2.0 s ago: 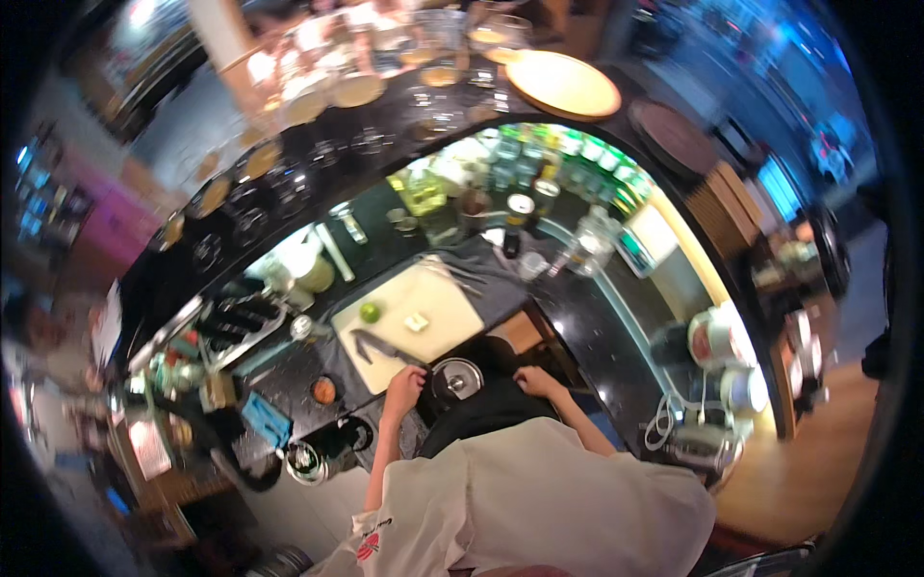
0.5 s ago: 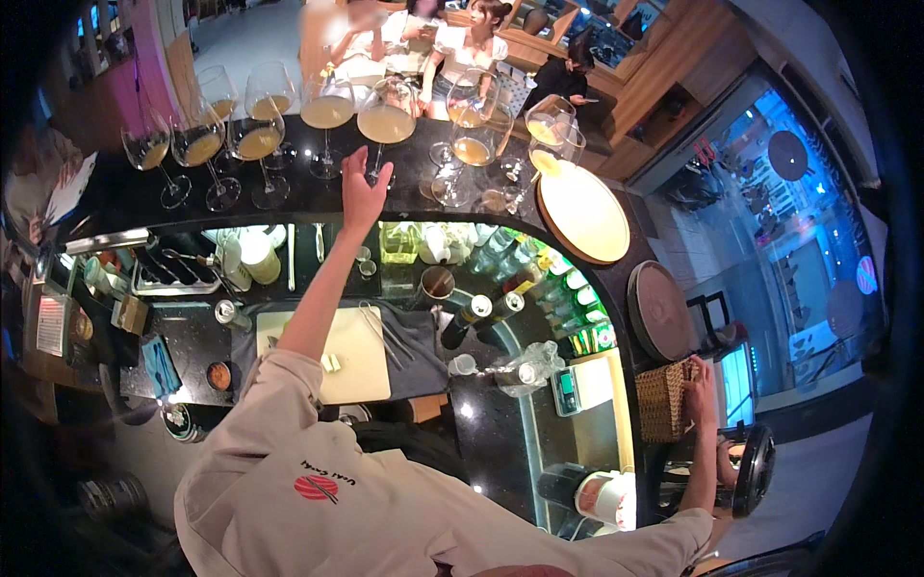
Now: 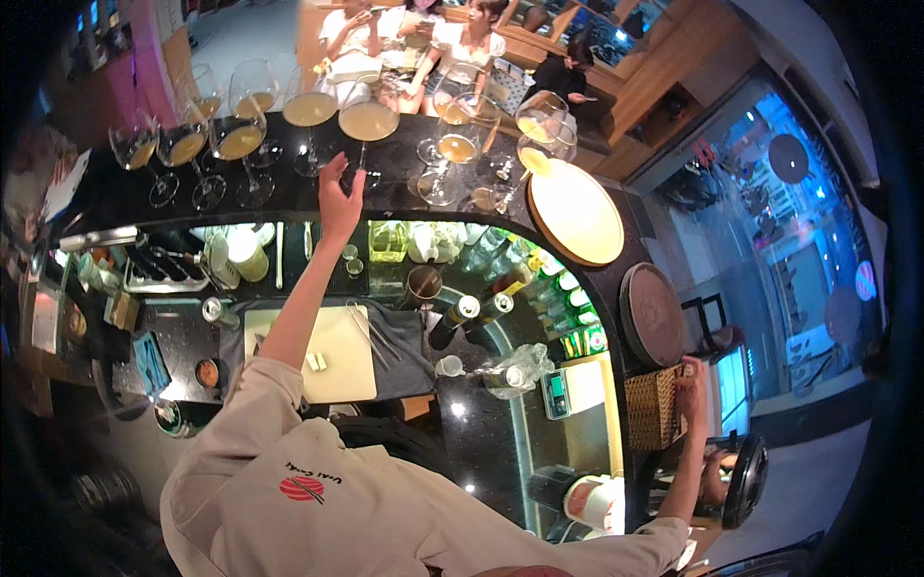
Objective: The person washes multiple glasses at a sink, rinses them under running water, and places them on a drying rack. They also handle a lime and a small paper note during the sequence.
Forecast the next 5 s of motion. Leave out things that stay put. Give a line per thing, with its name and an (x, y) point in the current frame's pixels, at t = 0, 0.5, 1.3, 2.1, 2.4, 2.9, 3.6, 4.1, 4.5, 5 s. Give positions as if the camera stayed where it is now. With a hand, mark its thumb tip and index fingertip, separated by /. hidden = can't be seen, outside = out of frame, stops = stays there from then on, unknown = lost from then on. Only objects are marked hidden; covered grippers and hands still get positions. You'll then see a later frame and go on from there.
wine glass with yellow drink: (368, 123) (365, 117) (358, 150) (360, 338) (367, 348) stops
white paper napkin: (689, 371) (706, 400) (428, 457) (400, 362) (383, 360) (373, 356) (373, 355) (370, 359) (370, 363) (439, 389)
left hand: (360, 171)/(343, 156) (355, 159)/(355, 143) (359, 182)/(367, 187) (358, 356)/(366, 340) (363, 364)/(371, 347) (366, 363)/(371, 346) (367, 363)/(372, 346) (367, 360)/(370, 343) (365, 362)/(370, 346) (357, 361)/(363, 349)
right hand: (680, 384)/(677, 367) (743, 396)/(738, 378) (425, 459)/(420, 446) (397, 354)/(405, 327) (377, 349)/(378, 331) (377, 371)/(375, 351) (378, 368)/(378, 358) (373, 371)/(377, 360) (366, 370)/(371, 356) (452, 350)/(441, 367)

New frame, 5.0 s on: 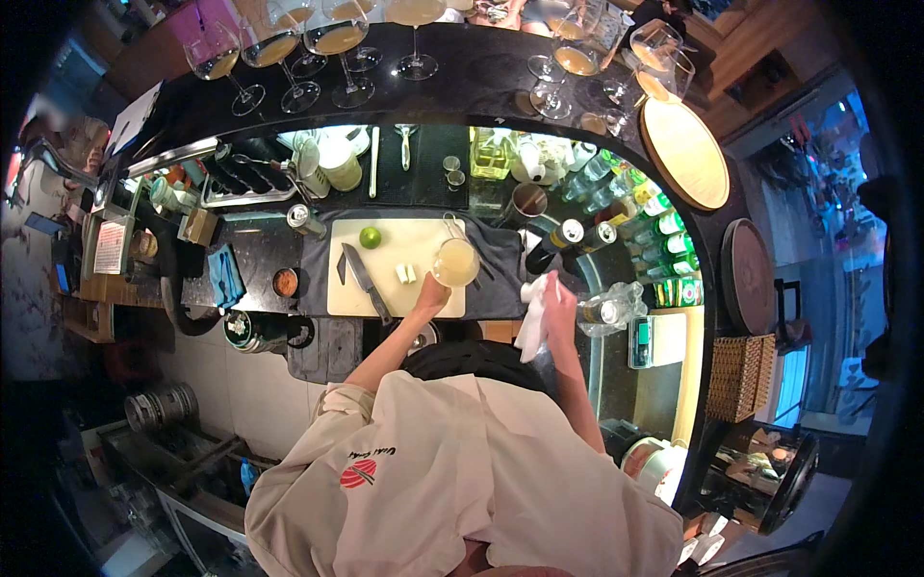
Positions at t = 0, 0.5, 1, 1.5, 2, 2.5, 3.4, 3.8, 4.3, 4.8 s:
wine glass with yellow drink: (455, 264) (478, 144) (500, 34) stops
white paper napkin: (533, 313) (520, 357) (537, 380) (537, 385) (542, 385) (478, 393) (362, 399) (331, 418) (310, 394) hidden
left hand: (447, 278)/(455, 266) (463, 175)/(471, 187) (485, 75)/(493, 77) (475, 73)/(483, 68) (476, 73)/(482, 71) (452, 154)/(444, 141) (352, 381)/(365, 388) (316, 409)/(334, 414) (297, 386)/(308, 384) (357, 442)/(366, 442)
right hand: (551, 274)/(538, 290) (510, 352)/(516, 357) (525, 357)/(531, 373) (528, 362)/(529, 376) (530, 360)/(532, 371) (510, 337)/(514, 335) (392, 376)/(392, 358) (464, 361)/(476, 365) (456, 383)/(464, 385) (447, 376)/(455, 384)

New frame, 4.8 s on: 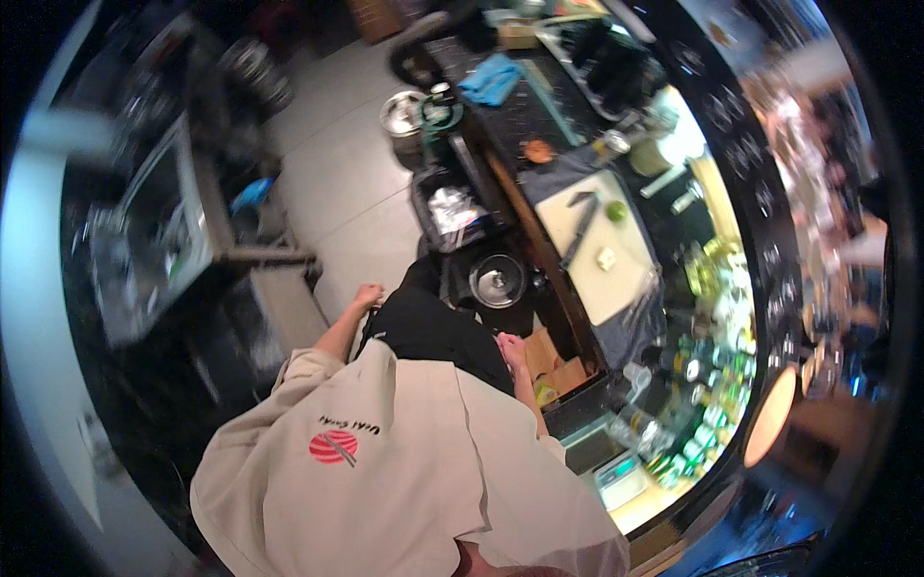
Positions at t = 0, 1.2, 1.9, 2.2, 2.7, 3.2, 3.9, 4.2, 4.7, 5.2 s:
metal ice tongs: (651, 293) (651, 293) (652, 281) (658, 270) (313, 284) (263, 357) (272, 329) (266, 336) (262, 348) (258, 343)
left hand: (381, 284)/(384, 292) (328, 356)/(335, 364) (342, 328)/(342, 337) (338, 310)/(340, 318) (321, 282)/(355, 287) (292, 336)/(307, 337) (384, 331)/(400, 361) (379, 327)/(400, 357) stops
right hand: (502, 332)/(497, 343) (468, 304)/(465, 307) (639, 287)/(650, 288) (645, 279)/(657, 280) (337, 297)/(338, 290) (297, 355)/(292, 350) (289, 311)/(289, 305) (283, 324)/(285, 320) (285, 343)/(286, 341) (280, 341)/(280, 339)

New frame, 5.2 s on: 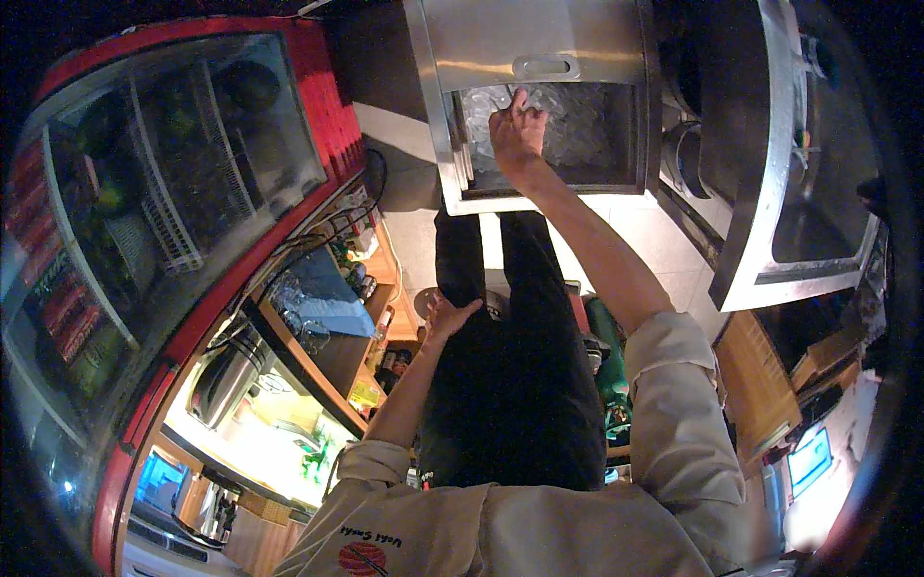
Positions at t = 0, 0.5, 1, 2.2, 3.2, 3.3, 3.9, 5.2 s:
metal ice tongs: (520, 104) (514, 108) (596, 264) (399, 565) outside outside outside (436, 479)
clear ice cube: hidden hidden (551, 145) hidden outside outside outside (458, 465)
left hand: (481, 305)/(432, 288) (478, 301)/(435, 285) (549, 241)/(560, 217) (450, 411)/(465, 397) (458, 343)/(462, 328) (458, 343)/(462, 329) (459, 342)/(461, 328) (451, 328)/(446, 315)
right hand: (504, 122)/(506, 115) (512, 129)/(517, 126) (579, 271)/(564, 266) (396, 571)/(395, 564) outside outside outside (429, 464)/(428, 460)

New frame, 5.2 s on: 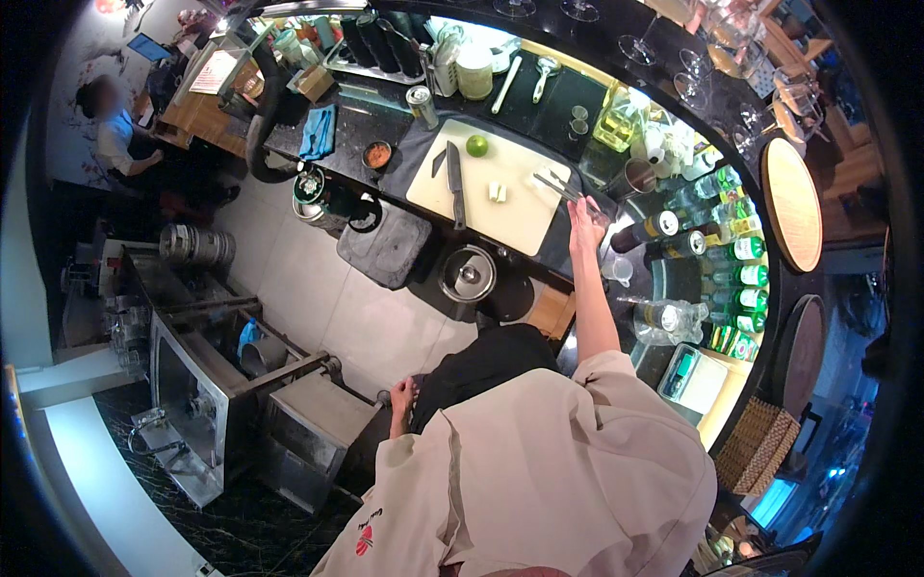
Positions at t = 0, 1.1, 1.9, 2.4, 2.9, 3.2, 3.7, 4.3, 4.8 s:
metal ice tongs: (567, 192) (577, 189) (560, 199) (624, 137) outside outside outside outside outside
clear ice cube: (539, 176) (528, 182) (529, 176) (564, 153) outside outside outside outside outside
right hand: (583, 200)/(587, 197) (585, 190)/(594, 182) (572, 203)/(578, 199) (637, 124)/(643, 126) unknown

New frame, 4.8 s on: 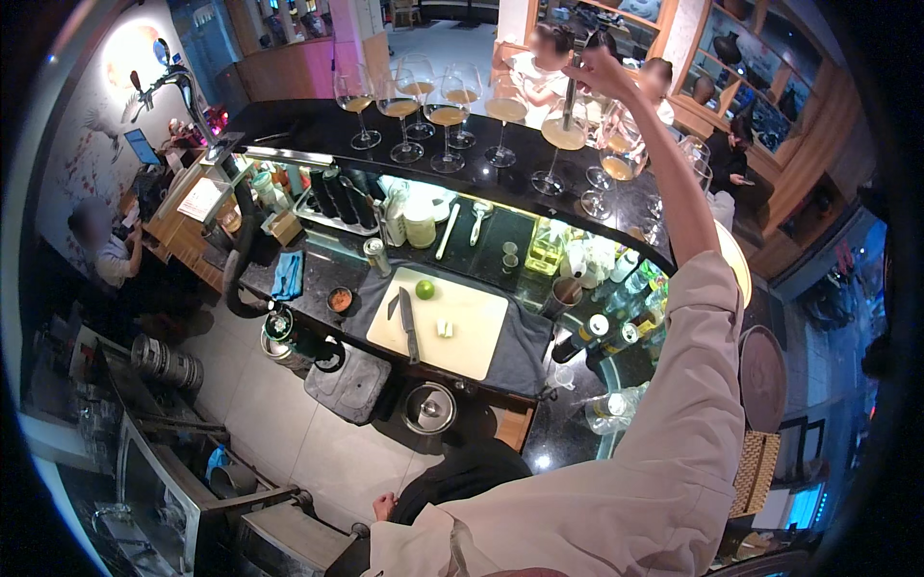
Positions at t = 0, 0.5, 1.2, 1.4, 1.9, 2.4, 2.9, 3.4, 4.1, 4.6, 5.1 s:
metal ice tongs: (572, 89) (583, 71) (353, 323) (307, 440) (269, 547) (296, 566) (275, 556) (300, 570) (271, 549) (237, 483) (463, 352)
clear ice cube: hidden hidden hidden hidden hidden hidden hidden (296, 575) (281, 569) (238, 509) (416, 354)
left hand: (391, 492)/(396, 496) (389, 490)/(395, 496) (397, 496)/(397, 502) (401, 505)/(402, 515) (405, 519)/(407, 540) (403, 525)/(404, 544) (400, 523)/(404, 542) (401, 522)/(405, 542) (401, 520)/(406, 538) (392, 525)/(397, 533) (367, 519)/(371, 526)
right hand: (559, 67)/(581, 76) (585, 41)/(587, 45) (341, 294)/(342, 295) (291, 425)/(297, 425) (259, 541)/(262, 540) (295, 568)/(297, 567) (279, 559)/(276, 557) (308, 571)/(297, 570) (264, 545)/(266, 541) (230, 472)/(233, 471) (469, 348)/(474, 350)

